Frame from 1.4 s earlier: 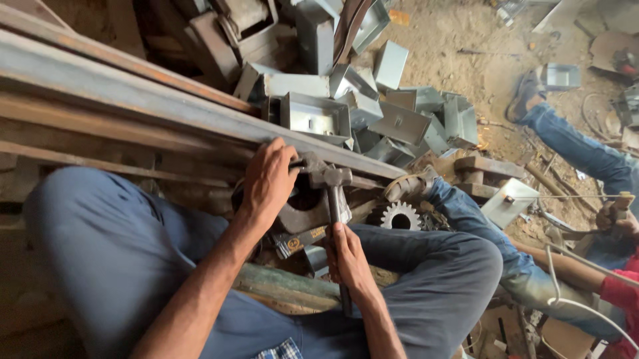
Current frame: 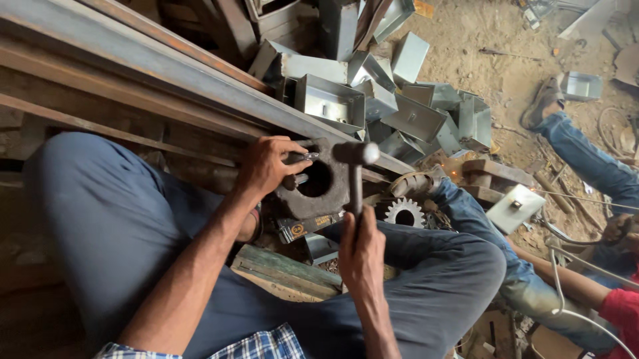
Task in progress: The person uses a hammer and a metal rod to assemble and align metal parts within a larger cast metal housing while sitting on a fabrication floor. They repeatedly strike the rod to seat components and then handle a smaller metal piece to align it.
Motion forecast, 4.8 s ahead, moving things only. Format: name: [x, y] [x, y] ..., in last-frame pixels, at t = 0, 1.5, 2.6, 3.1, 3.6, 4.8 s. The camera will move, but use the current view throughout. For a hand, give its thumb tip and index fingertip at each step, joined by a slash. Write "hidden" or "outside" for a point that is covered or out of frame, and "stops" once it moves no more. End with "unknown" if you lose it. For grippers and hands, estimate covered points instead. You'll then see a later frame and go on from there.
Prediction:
steel hammer: [356, 199] [342, 203] [347, 207] [369, 201] [364, 203] [344, 200]
left hand: [311, 163]/[306, 149] [306, 167]/[302, 154] [306, 168]/[302, 155] [309, 165]/[306, 154] [310, 167]/[307, 157] [303, 173]/[293, 138]
right hand: [349, 214]/[349, 218] [334, 219]/[342, 212] [339, 223]/[342, 220] [362, 211]/[356, 217] [358, 212]/[356, 210] [345, 202]/[353, 176]

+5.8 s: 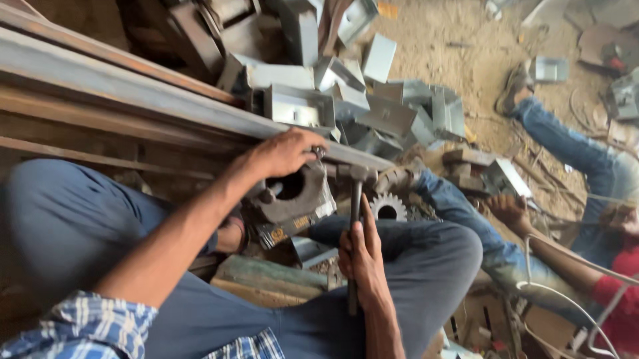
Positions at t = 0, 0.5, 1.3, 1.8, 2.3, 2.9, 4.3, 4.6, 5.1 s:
steel hammer: [355, 219] [366, 183] [364, 173] [361, 171] [369, 174] [392, 172] [331, 235] [335, 239] [334, 250]
small bent metal bracket piece: [316, 152] [311, 154] [313, 157] [309, 158] [313, 156] [310, 149] [288, 210] stops
left hand: [317, 160]/[324, 148] [314, 158]/[315, 122] [314, 161]/[308, 122] [312, 162]/[307, 126] [312, 161]/[308, 124] [315, 159]/[318, 140] [291, 216]/[290, 198] stops
right hand: [355, 224]/[362, 199] [363, 191]/[372, 156] [359, 183]/[368, 148] [357, 183]/[359, 151] [365, 185]/[355, 150] [390, 182]/[395, 148] [326, 240]/[335, 226] [331, 243]/[335, 229] [327, 256]/[335, 237]

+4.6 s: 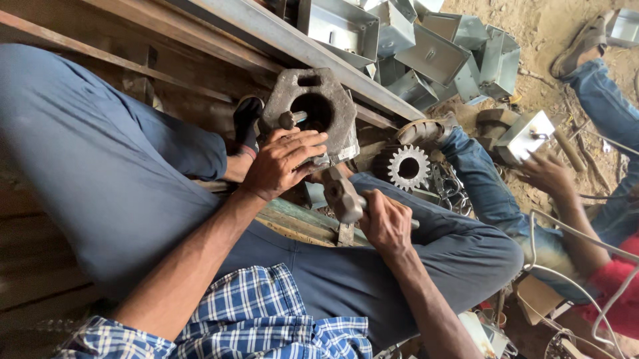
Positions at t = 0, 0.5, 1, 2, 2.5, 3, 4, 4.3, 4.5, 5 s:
steel hammer: [361, 203] [360, 215] [360, 199] [359, 208] [378, 195] [372, 200] [411, 196] [383, 161] [375, 145] [380, 170]
small bent metal bracket piece: [319, 161] [322, 162] [319, 160] [324, 158] [323, 155] [324, 155] [293, 92] [290, 76] [292, 81] [309, 89]
cast metal housing with a round hole: [310, 112] [310, 112] [310, 112] [310, 112] [310, 112] [310, 112] [310, 112] [310, 112] [315, 126] [319, 139]
left hand: [321, 166]/[324, 147] [317, 165]/[324, 148] [323, 165]/[324, 148] [321, 165]/[325, 145] [320, 164]/[321, 143] [324, 163]/[323, 146] [303, 98]/[297, 87] [291, 76]/[295, 70] [290, 78]/[290, 79] [312, 86]/[305, 84]
right hand: [356, 206]/[365, 193] [351, 220]/[364, 202] [356, 205]/[366, 197] [355, 204]/[364, 194] [369, 188]/[378, 181] [363, 197]/[374, 192] [405, 202]/[407, 195] [361, 161]/[374, 144] [343, 137]/[364, 130] [344, 165]/[365, 145]

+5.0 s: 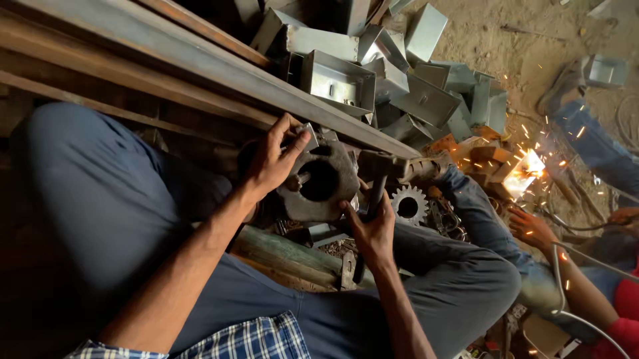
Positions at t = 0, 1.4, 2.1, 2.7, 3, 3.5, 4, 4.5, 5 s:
steel hammer: [374, 204] [343, 154] [351, 148] [354, 141] [343, 168] [342, 163] [343, 166] [341, 168] [361, 186]
small bent metal bracket piece: [307, 136] [316, 141] stops
left hand: [309, 134]/[303, 131] [309, 161]/[314, 133] [309, 161]/[316, 135] [309, 158]/[315, 130] [308, 160]/[317, 133] [307, 158]/[318, 132] [308, 160]/[314, 126] stops
right hand: [341, 202]/[359, 182] [336, 150]/[339, 122] [344, 148]/[353, 119] [350, 144]/[357, 117] [345, 160]/[360, 133] [340, 163]/[347, 138] [338, 171]/[347, 148] [335, 167]/[345, 141] [353, 185]/[365, 160]

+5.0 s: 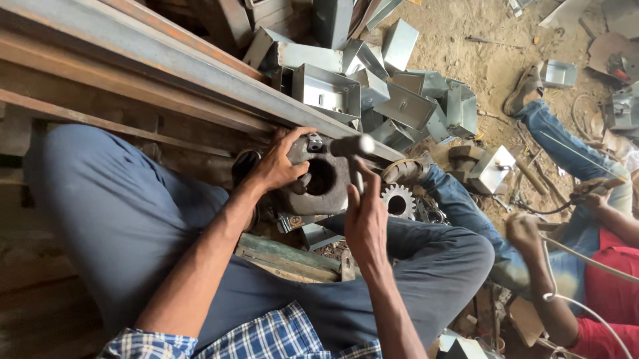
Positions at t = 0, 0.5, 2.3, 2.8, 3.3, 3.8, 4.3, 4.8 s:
steel hammer: [358, 186] [370, 217] [312, 223] stops
small bent metal bracket piece: [313, 144] [309, 142] [291, 129] [294, 129] [297, 131] [303, 131] [326, 172] [325, 186]
left hand: [306, 166]/[312, 130] [313, 144]/[314, 133] [276, 112]/[295, 115] [278, 112]/[298, 116] [285, 116]/[297, 115] [296, 125]/[306, 115] [322, 177]/[331, 165] [323, 197]/[329, 173]
right hand: [351, 185]/[361, 161] [371, 213]/[379, 193] outside unknown

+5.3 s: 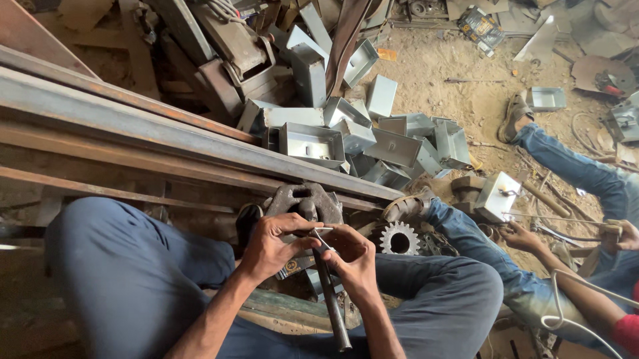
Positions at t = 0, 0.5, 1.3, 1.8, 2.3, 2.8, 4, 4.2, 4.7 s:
right hand: [320, 253]/[324, 230] [324, 244]/[324, 235] [329, 238]/[320, 230] [317, 248]/[318, 230] [325, 238]/[322, 228] [330, 238]/[325, 238] [324, 239]/[324, 231] [320, 242]/[320, 232] [318, 243]/[321, 237]

